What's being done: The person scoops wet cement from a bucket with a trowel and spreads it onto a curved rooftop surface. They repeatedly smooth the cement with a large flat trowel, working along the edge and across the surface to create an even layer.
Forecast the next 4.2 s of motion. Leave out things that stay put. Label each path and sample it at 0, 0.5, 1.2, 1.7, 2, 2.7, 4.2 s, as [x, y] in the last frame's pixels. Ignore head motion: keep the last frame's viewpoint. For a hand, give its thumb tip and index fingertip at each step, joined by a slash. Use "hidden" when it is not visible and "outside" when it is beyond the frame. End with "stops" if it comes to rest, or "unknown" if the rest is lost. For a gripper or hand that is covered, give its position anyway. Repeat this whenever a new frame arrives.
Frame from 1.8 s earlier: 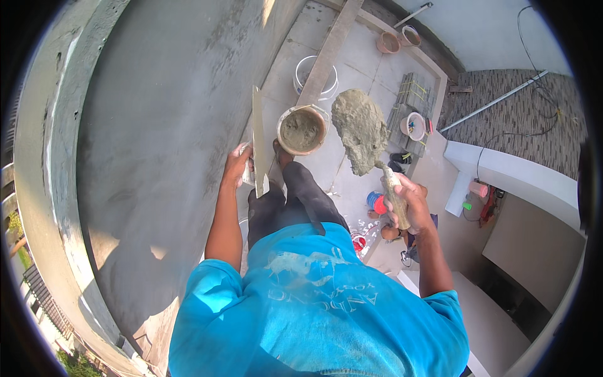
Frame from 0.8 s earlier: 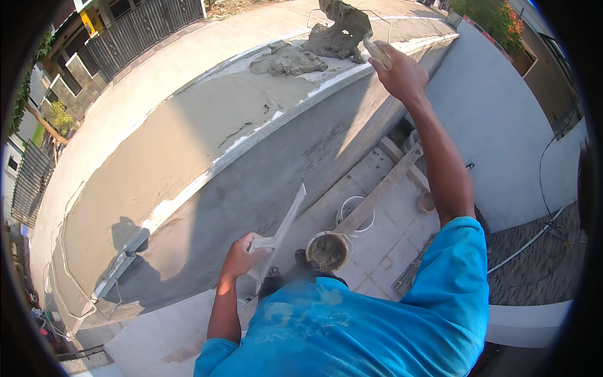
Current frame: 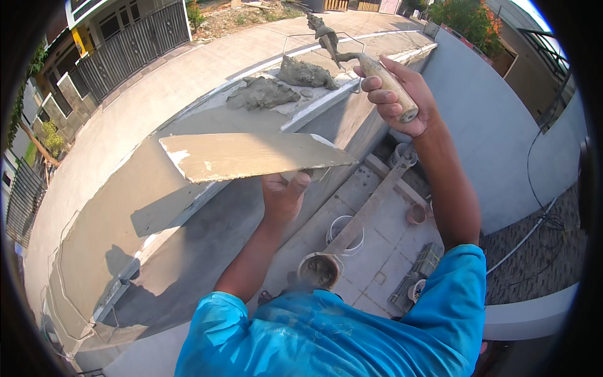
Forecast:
wooden-handled masonry trowel: [345, 57] [356, 94] [378, 194] [354, 79] [313, 88] [350, 86] [332, 74]
long white flat plastering float: [259, 156] [261, 113] [269, 111] [241, 104] [206, 97] [193, 81] [296, 226]
left hand: [300, 177]/[294, 145] [298, 127]/[296, 110] [309, 127]/[308, 110] [282, 110]/[286, 98] [252, 99]/[258, 91] [230, 86]/[226, 85] [280, 257]/[271, 244]
right hand: [384, 58]/[360, 70] [426, 107]/[382, 120] [438, 217]/[407, 232] [368, 158]/[376, 112] [344, 174]/[336, 129] [381, 218]/[388, 152] [355, 76]/[361, 79]

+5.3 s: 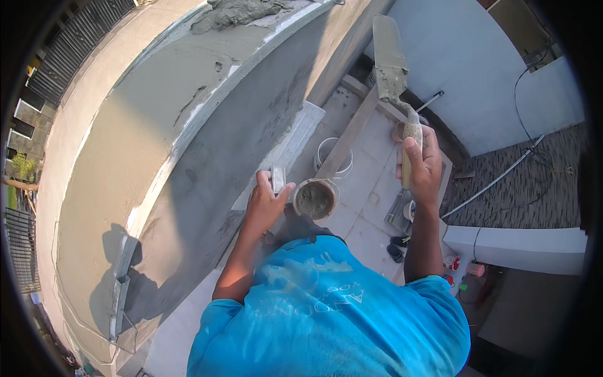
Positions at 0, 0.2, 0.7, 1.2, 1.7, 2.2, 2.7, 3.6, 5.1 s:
wooden-handled masonry trowel: [393, 87] [386, 112] [316, 125] [306, 115] [309, 107] outside outside outside [387, 70]
long white flat plastering float: [281, 158] [336, 141] [259, 187] [243, 204] [248, 198] [256, 187] [245, 208] [244, 216] [287, 164]
left hand: [288, 188]/[271, 180] [336, 176]/[318, 169] [268, 200]/[254, 200] [249, 221]/[238, 222] [252, 213]/[241, 215] [259, 206]/[249, 207] [249, 222]/[240, 220] [245, 234]/[237, 232] [291, 181]/[275, 175]
right hand: [412, 133]/[406, 126] [385, 167]/[394, 154] [330, 146]/[336, 140] [321, 126]/[325, 118] [328, 121]/[332, 114] [387, 51]/[395, 33] outside outside [416, 105]/[409, 102]

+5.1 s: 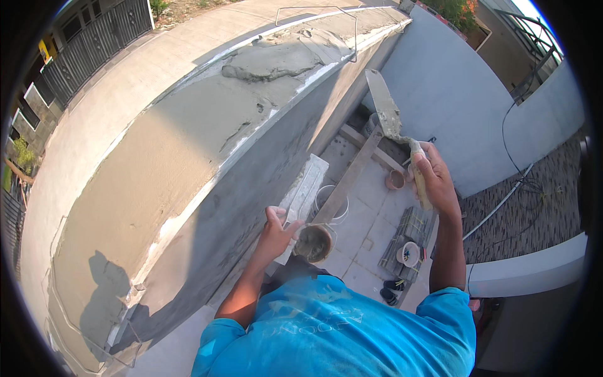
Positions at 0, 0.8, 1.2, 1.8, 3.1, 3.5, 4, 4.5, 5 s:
wooden-handled masonry trowel: [391, 124] [353, 178] [279, 220] [253, 242] [238, 258] [242, 257] [241, 263] [239, 263] [233, 278]
long white flat plastering float: [299, 205] [336, 189] [344, 66] [332, 54] [246, 101] [294, 68] [322, 49] [302, 61] [335, 35]
left hand: [302, 221]/[286, 215] [358, 235]/[352, 215] [276, 258]/[265, 252] [256, 278]/[246, 274] [245, 293]/[238, 289] [248, 292]/[238, 286] [256, 293]/[247, 292] [255, 294]/[246, 296] [245, 308]/[238, 308]
right hand: [414, 152]/[407, 150] [370, 186]/[363, 181] [352, 70]/[360, 57] [328, 49]/[335, 45] [242, 82]/[248, 84] [285, 60]/[293, 54] [317, 41]/[322, 41] [295, 47]/[306, 54] [336, 25]/[336, 30]

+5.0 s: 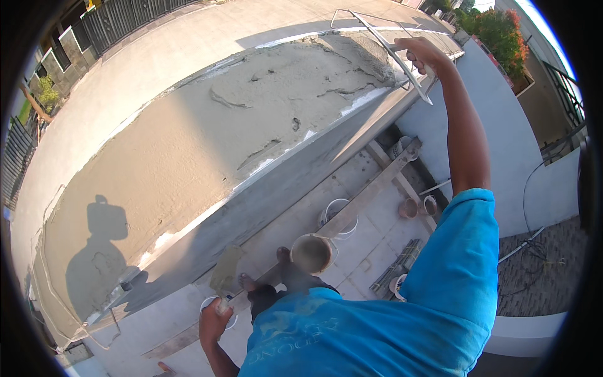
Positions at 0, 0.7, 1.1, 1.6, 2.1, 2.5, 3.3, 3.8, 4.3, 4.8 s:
wooden-handled masonry trowel: [225, 277] [217, 283] [209, 286] [204, 293] [199, 295] [198, 295] [201, 291] [209, 283] [224, 274] [226, 274]
long white flat plastering float: [394, 55] [337, 73] [267, 107] [144, 180] [122, 229] [103, 226] [124, 225] [241, 131] [336, 82] [377, 65]
left hand: [230, 309]/[223, 307] [223, 314]/[216, 311] [216, 318]/[208, 314] [212, 324]/[206, 319] [207, 329]/[202, 321] [206, 329]/[200, 321] [208, 323]/[202, 315] [217, 315]/[208, 312] [233, 309]/[224, 305] [238, 307]/[231, 307]
right hand: [398, 45]/[396, 49] [332, 53]/[333, 60] [247, 85]/[266, 87] [112, 162]/[140, 162] [109, 228]/[122, 205] [73, 223]/[84, 183] [90, 199]/[99, 206] [216, 106]/[220, 110] [323, 62]/[322, 67] [371, 52]/[364, 50]

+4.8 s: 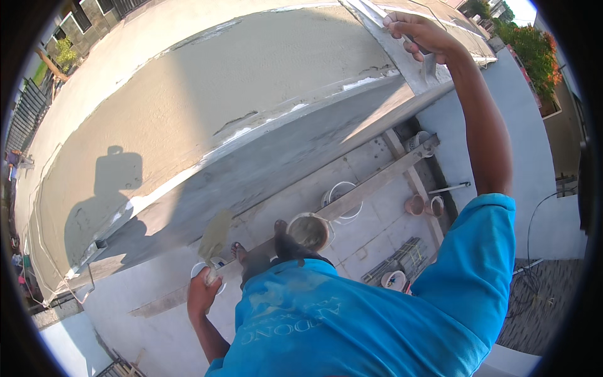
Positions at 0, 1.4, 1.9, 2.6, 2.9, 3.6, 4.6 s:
wooden-handled masonry trowel: [213, 242] [194, 255] [189, 259] [184, 261] [187, 256] [187, 251] [197, 249]
long white flat plastering float: [398, 45] [317, 47] [176, 111] [164, 76] [75, 209] [160, 126] [370, 43]
left hand: [219, 278]/[213, 277] [202, 288]/[195, 287] [196, 291]/[190, 288] [191, 293]/[186, 285] [192, 292]/[187, 287] [191, 286]/[186, 284] [204, 284]/[198, 283]
right hand: [392, 29]/[385, 28] [312, 18]/[323, 36] [153, 83]/[179, 88] [140, 57]/[164, 56] [51, 200]/[58, 194] [129, 101]/[147, 106] [356, 22]/[358, 30]

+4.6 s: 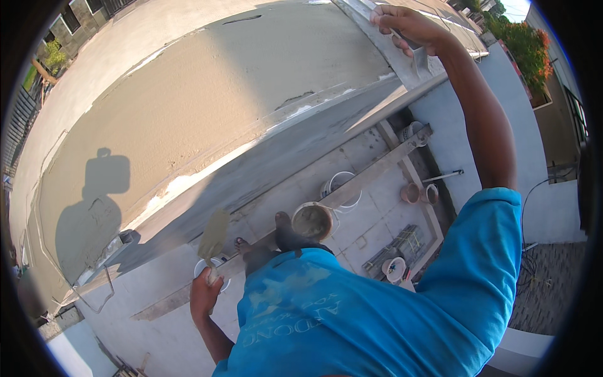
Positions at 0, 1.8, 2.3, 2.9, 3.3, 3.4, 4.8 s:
wooden-handled masonry trowel: [213, 241] [223, 244] [206, 250] [202, 252] [196, 254] [196, 252] [185, 261]
long white flat plastering float: [388, 40] [308, 62] [384, 33] [266, 73] [169, 130] [233, 84] [80, 200]
left hand: [223, 278]/[216, 277] [232, 280]/[222, 278] [211, 285]/[204, 280] [204, 287]/[198, 281] [198, 288]/[192, 281] [198, 287]/[191, 279] [191, 297]/[186, 291]
right hand: [378, 20]/[377, 27] [315, 11]/[298, 17] [367, 20]/[371, 23] [250, 43]/[274, 49] [147, 110]/[173, 93] [216, 62]/[248, 66] [36, 172]/[74, 167]

